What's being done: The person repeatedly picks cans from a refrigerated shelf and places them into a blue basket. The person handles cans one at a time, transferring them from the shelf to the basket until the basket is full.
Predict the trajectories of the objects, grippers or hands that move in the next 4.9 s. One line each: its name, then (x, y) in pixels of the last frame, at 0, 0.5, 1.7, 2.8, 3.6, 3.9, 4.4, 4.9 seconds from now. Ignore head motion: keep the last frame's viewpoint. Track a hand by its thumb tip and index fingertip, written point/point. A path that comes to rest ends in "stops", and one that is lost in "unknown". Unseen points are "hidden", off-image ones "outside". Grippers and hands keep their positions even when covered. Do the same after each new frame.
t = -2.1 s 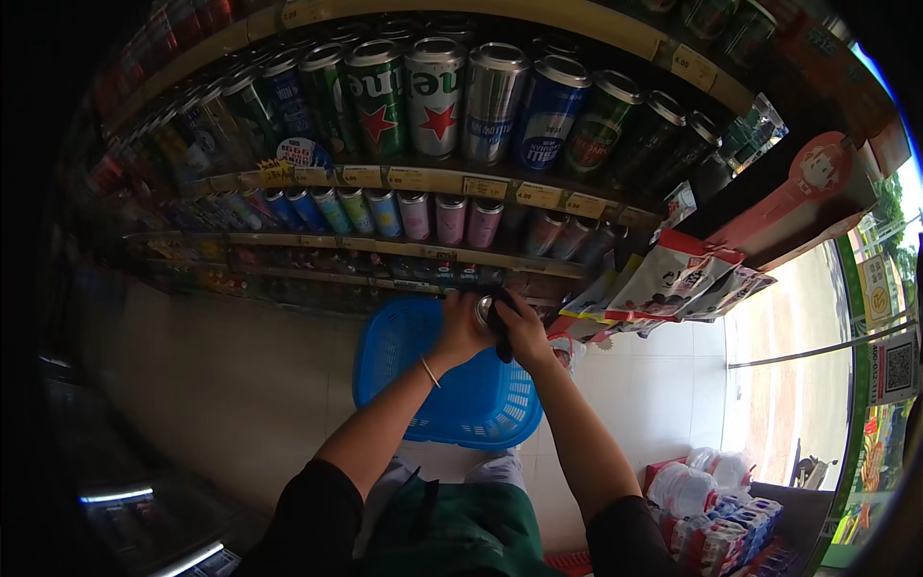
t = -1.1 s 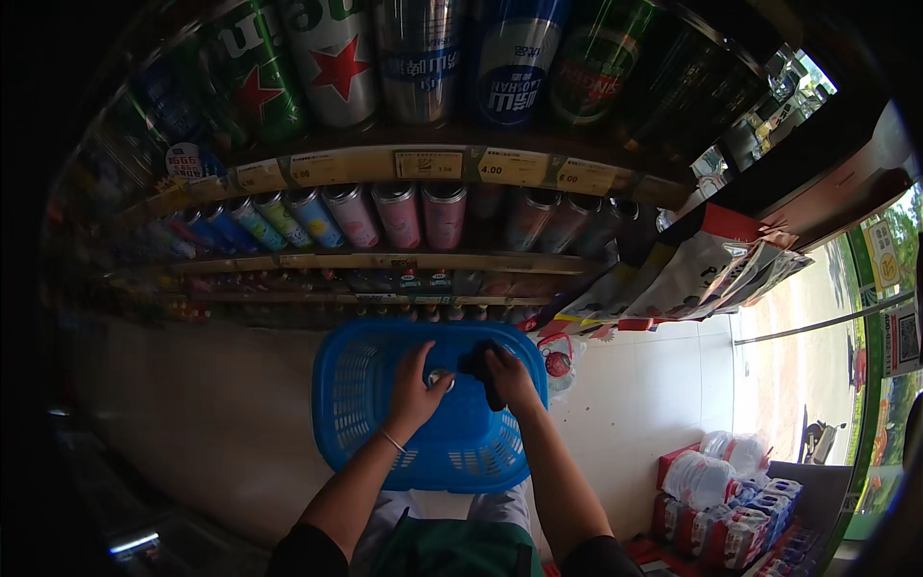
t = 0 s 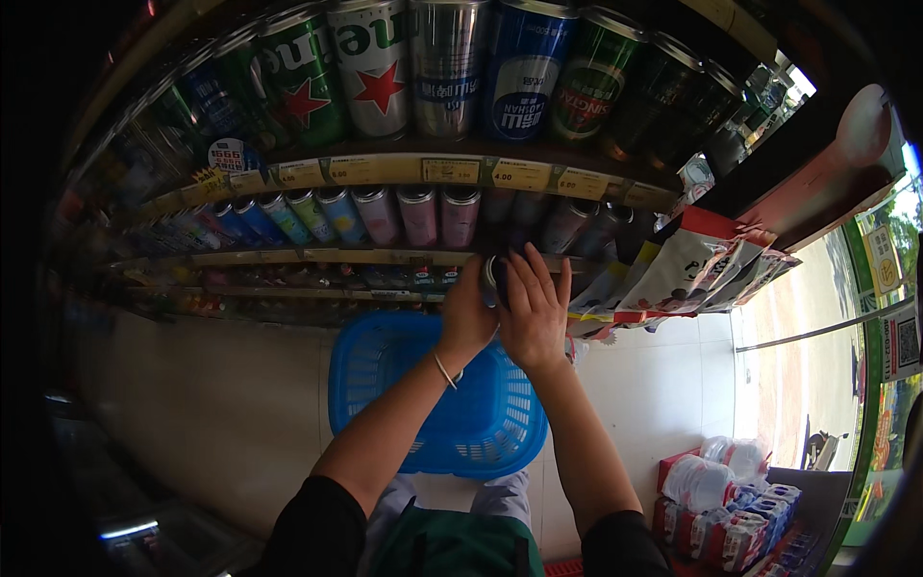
dark cleaning cloth: (508, 277) (504, 288) (447, 279) (436, 284) hidden hidden hidden (490, 365)
slim pastel drink can: (450, 373) (450, 373) (450, 373) (450, 373) (453, 369) (454, 368) (436, 357) (440, 354)
slim pastel drink can: (493, 281) (451, 306) (448, 335) (448, 339) (484, 363) (490, 355) (463, 358) (460, 354)
left hand: (509, 287)/(495, 257) (465, 310)/(451, 277) (427, 288)/(472, 306) (423, 269)/(460, 269) (492, 380)/(483, 341) (463, 385)/(459, 351) (441, 367)/(437, 340) (452, 363)/(440, 330)
right hand: (505, 299)/(508, 263) (541, 245)/(531, 241) (458, 278)/(451, 274) (448, 298)/(449, 263) (479, 380)/(487, 346) (485, 370)/(501, 338) (462, 370)/(472, 345) (493, 368)/(493, 345)

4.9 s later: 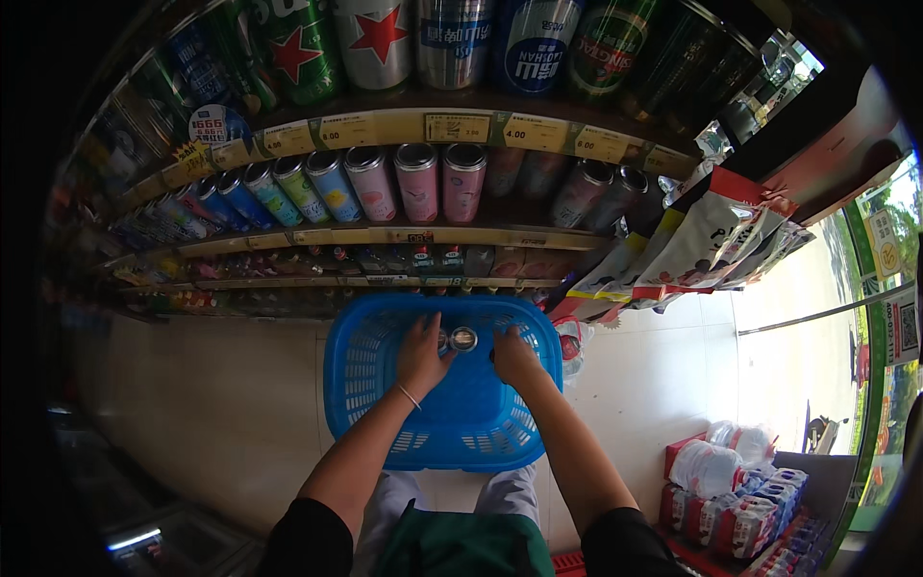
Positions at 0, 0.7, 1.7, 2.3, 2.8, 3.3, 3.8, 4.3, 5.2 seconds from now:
dark cleaning cloth: (495, 351) (572, 296) (489, 305) (429, 278) (459, 306) (482, 264) (440, 312) (517, 360) (525, 332)
slim pastel drink can: (580, 193) (575, 188) (457, 302) (465, 350) (457, 361) (456, 320) (457, 351) (482, 335) (491, 341)
left hand: (455, 350)/(441, 315) (590, 207)/(562, 170) (475, 312)/(460, 280) (436, 302)/(470, 300) (456, 343)/(481, 326) (426, 280)/(470, 279) (436, 291)/(468, 283) (496, 360)/(480, 308) (467, 379)/(468, 341)
right hand: (498, 354)/(498, 330) (598, 286)/(588, 275) (515, 284)/(507, 266) (442, 290)/(448, 246) (485, 292)/(458, 284) (488, 276)/(481, 240) (465, 303)/(453, 261) (491, 364)/(502, 308) (489, 358)/(497, 325)

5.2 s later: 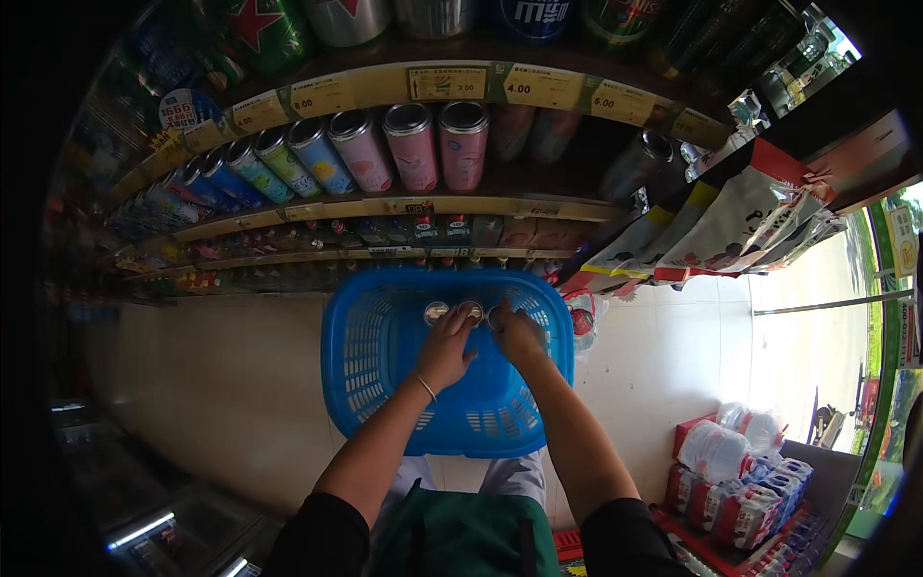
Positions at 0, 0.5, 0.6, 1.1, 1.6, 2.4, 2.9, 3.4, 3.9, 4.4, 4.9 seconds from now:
dark cleaning cloth: (533, 311) (538, 295) (550, 283) (569, 296) (506, 230) (528, 287) (474, 244) (494, 255) (542, 302) (513, 349) hidden
slim pastel drink can: (636, 164) (636, 164) (636, 164) (605, 174) (499, 263) (477, 278) (477, 322) (488, 317) (474, 313) (506, 352) (501, 353)
left hand: (473, 356)/(474, 317) (542, 247)/(548, 215) (585, 201)/(578, 168) (612, 203)/(604, 155) (519, 269)/(512, 226) (460, 262)/(474, 244) (444, 254)/(514, 277) (515, 331)/(504, 295) (496, 342)/(487, 296) (509, 370)/(507, 328) (508, 362)/(507, 336)
right hand: (497, 333)/(506, 299) (544, 282)/(537, 271) (575, 272)/(562, 263) (605, 290)/(592, 275) (512, 280)/(528, 226) (529, 308)/(528, 268) (477, 250)/(470, 228) (501, 259)/(484, 231) (526, 296)/(528, 268) (512, 365)/(520, 335) (505, 355)/(506, 328)

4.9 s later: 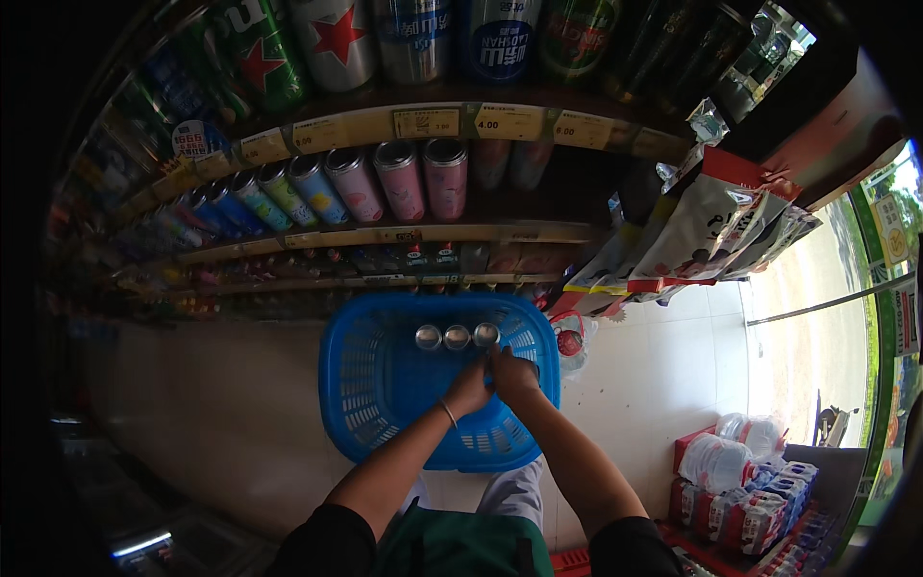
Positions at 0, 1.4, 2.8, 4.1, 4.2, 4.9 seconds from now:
dark cleaning cloth: hidden (543, 274) (499, 328) (453, 320) (443, 333) (487, 342)
slim pastel drink can: (529, 163) (487, 263) (447, 327) (445, 330) (438, 319) (438, 350)
left hand: (499, 382)/(498, 357) (505, 296)/(486, 245) (425, 309)/(458, 303) (416, 297)/(463, 291) (406, 295)/(450, 289) (455, 378)/(437, 329)
right hand: (497, 376)/(497, 351) (530, 260)/(546, 229) (509, 333)/(494, 304) (457, 319)/(448, 281) (443, 358)/(425, 316) (479, 352)/(475, 316)

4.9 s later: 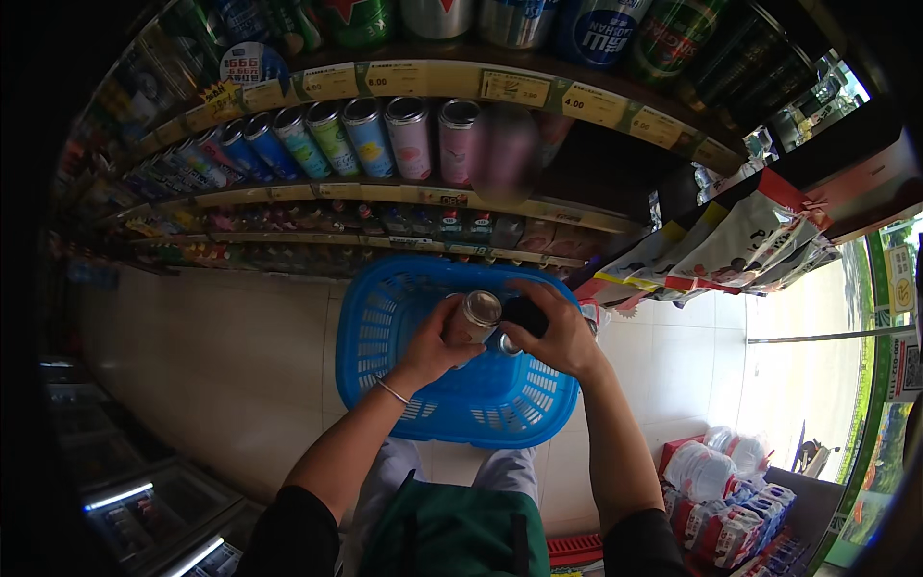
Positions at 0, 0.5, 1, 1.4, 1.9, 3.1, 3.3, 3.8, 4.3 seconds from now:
dark cleaning cloth: (525, 316) (495, 345) (492, 344) hidden hidden (545, 256) (592, 268) (511, 257) (498, 236)
slim pastel drink can: (473, 319) (483, 342) stops
slim pastel drink can: (552, 140) (552, 140) (552, 140) (552, 140) (563, 143) (522, 277) (520, 294) (505, 336) (495, 311)
left hand: (483, 349)/(470, 298) (473, 359)/(471, 323) (481, 358)/(475, 330) (514, 269)/(508, 242) (534, 236)/(527, 207) (540, 302)/(526, 246) (534, 294)/(525, 258) (475, 267)/(525, 282) (473, 252)/(511, 262)
right hand: (516, 325)/(516, 289) (484, 358)/(487, 322) (485, 348)/(488, 327) (560, 143)/(583, 129) (549, 148)/(567, 128) (552, 278)/(547, 251) (625, 244)/(608, 231) (489, 259)/(494, 227) (488, 253)/(501, 208)

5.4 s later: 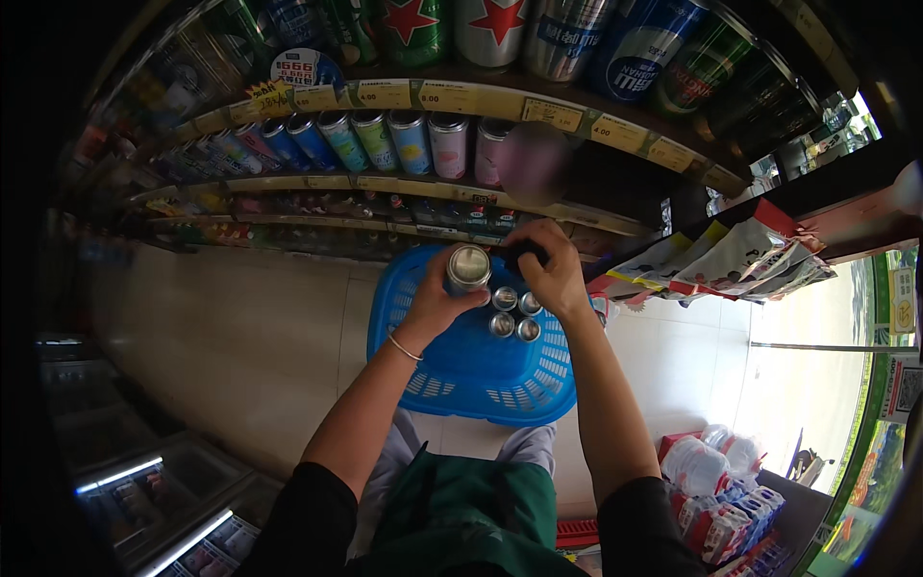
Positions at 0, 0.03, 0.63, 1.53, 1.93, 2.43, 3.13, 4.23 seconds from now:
dark cleaning cloth: (525, 255) (512, 259) (453, 302) hidden hidden (603, 264) (547, 285) (531, 271)
slim pastel drink can: (466, 271) (460, 275) (446, 295) stops
slim pastel drink can: hidden hidden hidden hidden hidden (580, 242) (510, 296) (507, 335)
left hand: (487, 298)/(470, 252) (480, 298)/(462, 254) (458, 309)/(444, 277) (578, 233)/(563, 195) (592, 226)/(574, 193) (575, 266)/(568, 209) (522, 324)/(508, 278) (487, 278)/(522, 296)
right hand: (516, 259)/(507, 237) (504, 261)/(501, 237) (451, 315)/(448, 277) (581, 150)/(603, 150) (575, 125)/(599, 109) (574, 269)/(603, 214) (537, 325)/(531, 286) (506, 273)/(511, 253)

